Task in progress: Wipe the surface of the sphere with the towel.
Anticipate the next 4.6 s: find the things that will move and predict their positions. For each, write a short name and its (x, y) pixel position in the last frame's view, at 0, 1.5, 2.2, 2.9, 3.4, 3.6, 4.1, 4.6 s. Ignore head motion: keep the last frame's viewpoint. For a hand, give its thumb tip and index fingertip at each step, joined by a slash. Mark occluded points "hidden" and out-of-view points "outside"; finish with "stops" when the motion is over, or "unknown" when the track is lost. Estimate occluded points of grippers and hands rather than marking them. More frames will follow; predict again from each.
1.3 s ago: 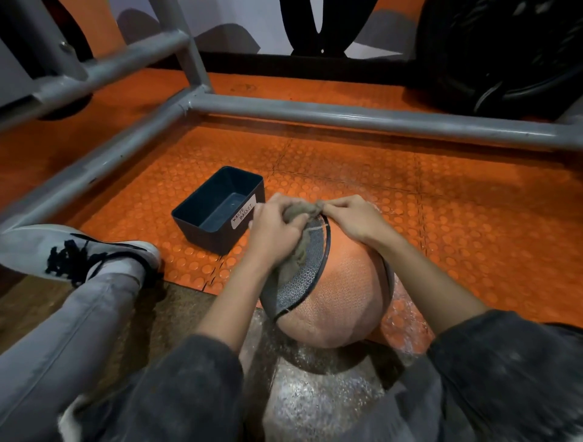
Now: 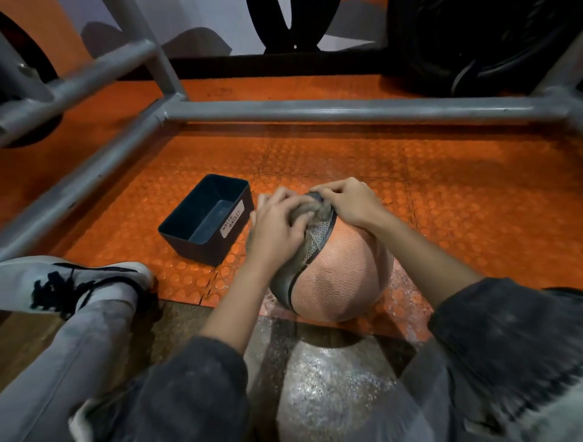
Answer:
orange and gray medicine ball: (330, 257) (323, 256) (317, 252) (317, 251) (314, 252) (312, 251) (314, 254) (315, 254)
olive green towel: (302, 228) (292, 228) (287, 223) (293, 261) (285, 219) (283, 260) (286, 247) (289, 248)
left hand: (311, 210)/(316, 201) (299, 204)/(303, 199) (296, 197)/(300, 189) (306, 237)/(307, 232) (297, 200)/(297, 195) (295, 237)/(296, 233) (295, 221)/(296, 217) (298, 227)/(299, 225)
right hand: (320, 187)/(309, 190) (324, 200)/(318, 185) (312, 186)/(302, 181) (314, 185)/(298, 186) (305, 187)/(293, 188) (302, 185)/(286, 187) (305, 186)/(288, 188) (307, 187)/(291, 188)

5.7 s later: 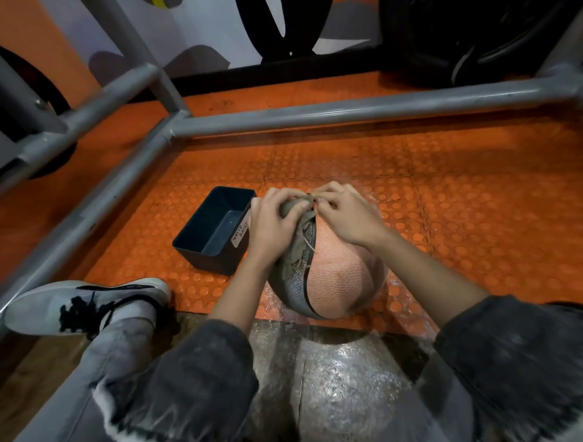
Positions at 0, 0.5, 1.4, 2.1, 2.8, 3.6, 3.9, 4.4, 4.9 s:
orange and gray medicine ball: (327, 256) (327, 257) (329, 258) (329, 257) (321, 261) (320, 276) (330, 274) (333, 294) (334, 303)
olive green towel: (296, 232) (299, 254) (300, 249) (308, 273) (291, 259) (270, 246) (322, 274) (276, 276) (289, 280)
left hand: (311, 198)/(309, 196) (310, 223)/(307, 219) (314, 226)/(312, 220) (328, 252)/(325, 242) (310, 231)/(306, 221) (287, 210)/(285, 211) (339, 254)/(334, 249) (290, 231)/(288, 232) (305, 238)/(304, 240)
right hand: (316, 195)/(304, 194) (314, 197)/(297, 197) (315, 195)/(297, 196) (321, 195)/(308, 191) (304, 200)/(291, 198) (314, 228)/(296, 219) (332, 218)/(314, 210) (333, 273)/(316, 255) (326, 225)/(315, 216)

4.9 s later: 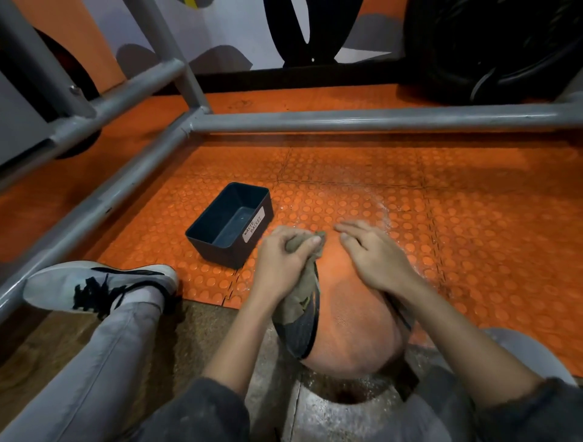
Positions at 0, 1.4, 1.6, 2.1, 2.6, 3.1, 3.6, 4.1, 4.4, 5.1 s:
orange and gray medicine ball: (342, 303) (340, 305) (340, 302) (335, 277) (331, 280) (327, 285) (327, 281) (334, 288) (325, 286) (328, 284)
olive green towel: (300, 276) (300, 253) (301, 249) (348, 277) (303, 244) (311, 249) (304, 250) (310, 240) (318, 269) (322, 272)
left hand: (319, 237)/(317, 239) (321, 222)/(312, 223) (316, 217)/(314, 225) (366, 267)/(359, 260) (312, 207)/(310, 209) (313, 216)/(314, 219) (309, 212)/(308, 214) (317, 206)/(315, 217) (327, 246)/(325, 246) (328, 234)/(322, 234)
right hand: (340, 226)/(330, 217) (345, 232)/(328, 226) (349, 228)/(331, 224) (330, 201)/(323, 208) (336, 218)/(325, 212) (332, 218)/(318, 213) (316, 215)/(307, 216) (346, 226)/(329, 220) (328, 215)/(313, 219) (329, 213)/(315, 215)

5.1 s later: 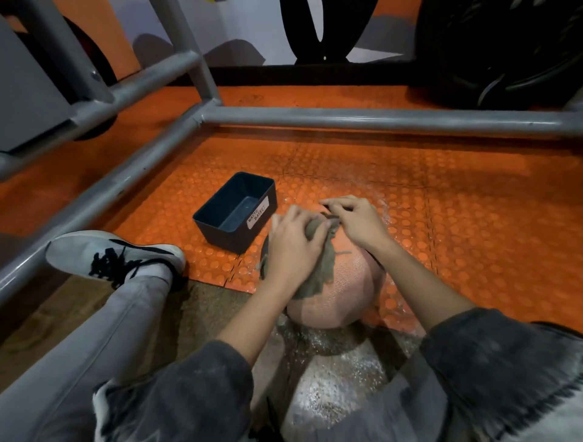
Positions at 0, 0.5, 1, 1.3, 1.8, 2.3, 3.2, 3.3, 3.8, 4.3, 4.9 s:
orange and gray medicine ball: (324, 268) (327, 258) (328, 252) (327, 259) (321, 252) (319, 256) (343, 259) (343, 262) (340, 259) (337, 261) (342, 264)
olive green towel: (319, 254) (308, 223) (306, 201) (310, 219) (327, 244) (290, 225) (343, 240) (341, 238) (372, 222) (362, 223) (385, 225)
left hand: (327, 219)/(321, 220) (315, 185)/(313, 196) (320, 178)/(314, 186) (311, 184)/(313, 190) (335, 216)/(332, 214) (294, 190)/(296, 194) (335, 200)/(336, 205) (325, 195)/(322, 191) (309, 198)/(310, 197) (312, 206)/(319, 198) (312, 211)/(319, 202)
right hand: (329, 202)/(316, 203) (332, 192)/(321, 194) (334, 185)/(324, 189) (328, 189)/(325, 198) (338, 176)/(331, 184) (336, 199)/(324, 194) (368, 198)/(362, 195) (328, 234)/(344, 207) (370, 213)/(367, 198) (355, 214)/(351, 205) (380, 203)/(375, 205)

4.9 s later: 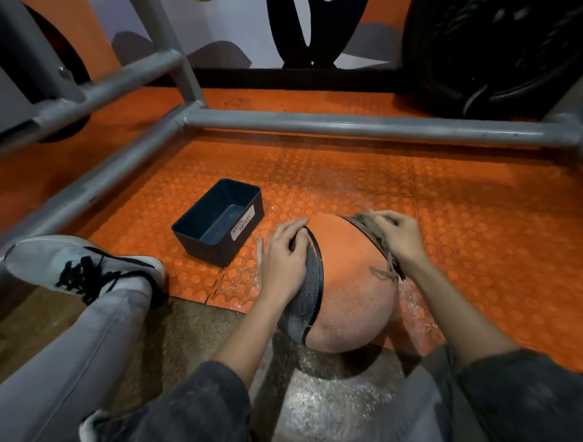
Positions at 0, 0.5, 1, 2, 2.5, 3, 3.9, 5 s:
orange and gray medicine ball: (333, 283) (334, 285) (332, 282) (320, 269) (315, 266) stops
olive green towel: (378, 239) (384, 248) (383, 245) (329, 244) (325, 235) (333, 226) (376, 257) (358, 245)
left hand: (301, 225)/(309, 215) (300, 229)/(308, 218) (297, 225)/(305, 215) (302, 210)/(308, 202) (299, 212)/(301, 202) (296, 211)/(294, 201) (297, 210)/(291, 201) (293, 210)/(286, 201)
right hand: (372, 215)/(367, 218) (368, 226)/(367, 233) (366, 221)/(365, 228) (321, 250)/(316, 243) (318, 232)/(314, 229) (337, 215)/(331, 203) (378, 240)/(376, 231) (368, 220)/(360, 217)

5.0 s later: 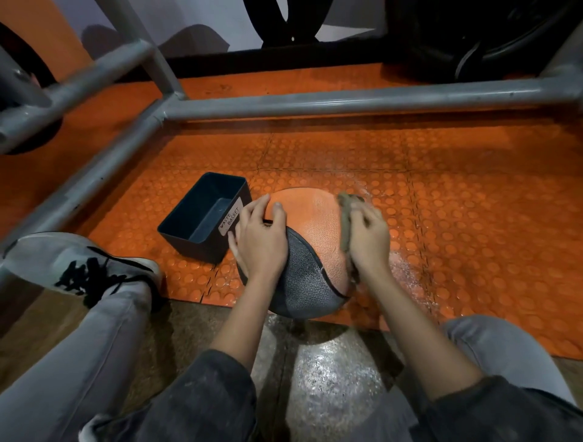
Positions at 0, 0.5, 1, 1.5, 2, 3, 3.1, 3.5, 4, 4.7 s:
olive green towel: (347, 230) (358, 235) (346, 215) (350, 218) (358, 230) (350, 241) (355, 236) (357, 246) (350, 239) (345, 221)
left hand: (274, 201)/(267, 191) (273, 202)/(266, 192) (276, 201)/(269, 191) (275, 204)/(269, 193) (277, 203)/(270, 192) (278, 197)/(265, 190) (280, 198)/(264, 190) (278, 206)/(264, 194) (267, 202)/(255, 194) (277, 199)/(262, 191)
right hand: (355, 203)/(347, 199) (363, 209)/(351, 212) (338, 188)/(326, 198) (344, 192)/(334, 206) (356, 200)/(342, 207) (360, 227)/(351, 216) (364, 203)/(348, 206) (368, 227)/(357, 219) (357, 214)/(347, 210) (347, 195)/(340, 193)

